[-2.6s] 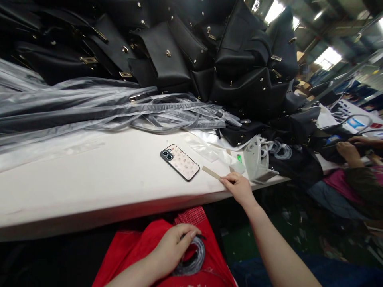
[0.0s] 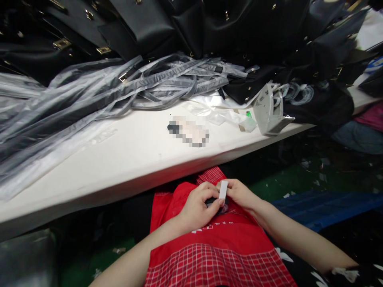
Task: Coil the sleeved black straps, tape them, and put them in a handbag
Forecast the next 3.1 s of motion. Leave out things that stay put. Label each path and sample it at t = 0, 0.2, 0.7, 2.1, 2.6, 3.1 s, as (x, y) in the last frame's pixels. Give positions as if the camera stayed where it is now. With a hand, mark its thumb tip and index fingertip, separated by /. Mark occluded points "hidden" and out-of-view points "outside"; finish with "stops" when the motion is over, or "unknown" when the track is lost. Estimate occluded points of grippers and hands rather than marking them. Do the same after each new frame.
sleeved black strap: (217, 204) (217, 203) (216, 202) (217, 170) (221, 171) (226, 172)
white paper strip with brown back: (223, 190) (220, 189) (221, 193) (221, 171) (225, 172) (229, 173)
left hand: (222, 199)/(223, 203) (218, 194)/(218, 200) (223, 201)/(218, 191) (223, 169)/(219, 166) unknown
right hand: (216, 189)/(219, 196) (215, 188)/(218, 195) (221, 198)/(219, 196) (248, 165)/(251, 143) (292, 113)/(286, 116) (246, 160)/(244, 166)

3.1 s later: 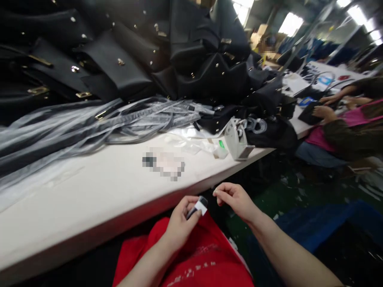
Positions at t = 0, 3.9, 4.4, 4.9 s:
sleeved black strap: hidden (115, 197) (241, 229) (205, 230)
left hand: (205, 212)/(201, 204) (113, 210)/(126, 192) (168, 256)/(170, 263) (192, 245)/(188, 250)
right hand: (215, 192)/(215, 197) (162, 186)/(156, 191) unknown

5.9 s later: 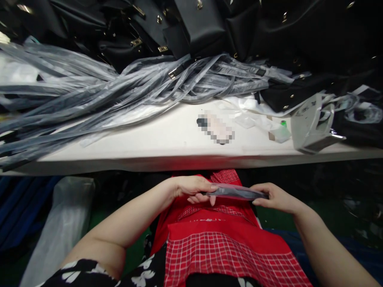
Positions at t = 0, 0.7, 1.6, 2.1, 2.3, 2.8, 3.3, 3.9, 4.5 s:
sleeved black strap: (233, 192) (261, 175) (238, 145) (231, 130) (228, 124) (241, 162) (256, 165) (239, 164) (233, 203)
left hand: (220, 185)/(216, 200) (266, 172)/(258, 195) (243, 146)/(258, 158) unknown
right hand: (249, 200)/(246, 197) (271, 170)/(269, 167) unknown

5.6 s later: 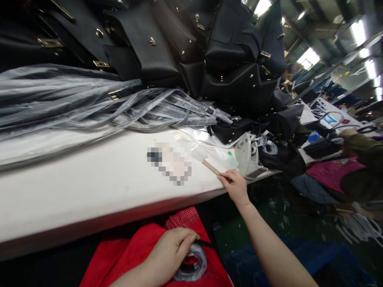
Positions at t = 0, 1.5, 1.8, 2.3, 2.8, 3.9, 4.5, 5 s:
sleeved black strap: (191, 262) (194, 266) (196, 270) (194, 274) (195, 271) (192, 274) (193, 271) (191, 275)
white paper strip with brown back: (212, 168) (214, 164) (213, 163) (237, 163) (224, 161) (214, 157) (214, 201) (214, 261)
brown paper strip: hidden hidden (209, 166) (222, 162) (217, 164) (204, 180) stops
left hand: (195, 234)/(200, 243) (198, 238)/(202, 246) (199, 241)/(203, 249) (199, 244)/(202, 251) (200, 243)/(201, 254) (196, 243)/(199, 252) (199, 240)/(203, 249) (196, 250)/(198, 256)
right hand: (219, 176)/(220, 175) (222, 173)/(219, 174) (222, 168)/(221, 168) (222, 165)/(231, 159) (225, 164)/(224, 164) (217, 164)/(221, 156) (212, 283)/(222, 286) (206, 265)/(215, 262)

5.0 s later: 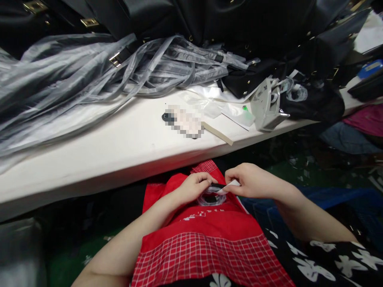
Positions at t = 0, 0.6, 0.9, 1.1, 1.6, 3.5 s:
white paper strip with brown back: (229, 187) (221, 187) (217, 185) (219, 186) (218, 185) hidden
left hand: (214, 182)/(216, 186) (221, 192)/(219, 193) stops
right hand: (223, 190)/(230, 189) (215, 179)/(216, 188) (218, 179)/(214, 183) (219, 178)/(214, 181) (219, 185)/(215, 184) (275, 128)/(271, 135)

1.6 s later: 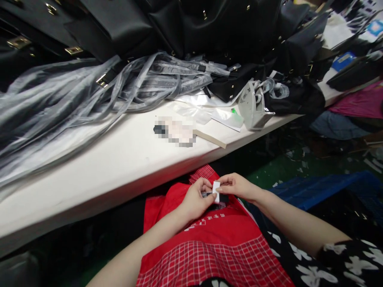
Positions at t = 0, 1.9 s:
right hand: (217, 190)/(214, 189) (263, 127)/(261, 133)

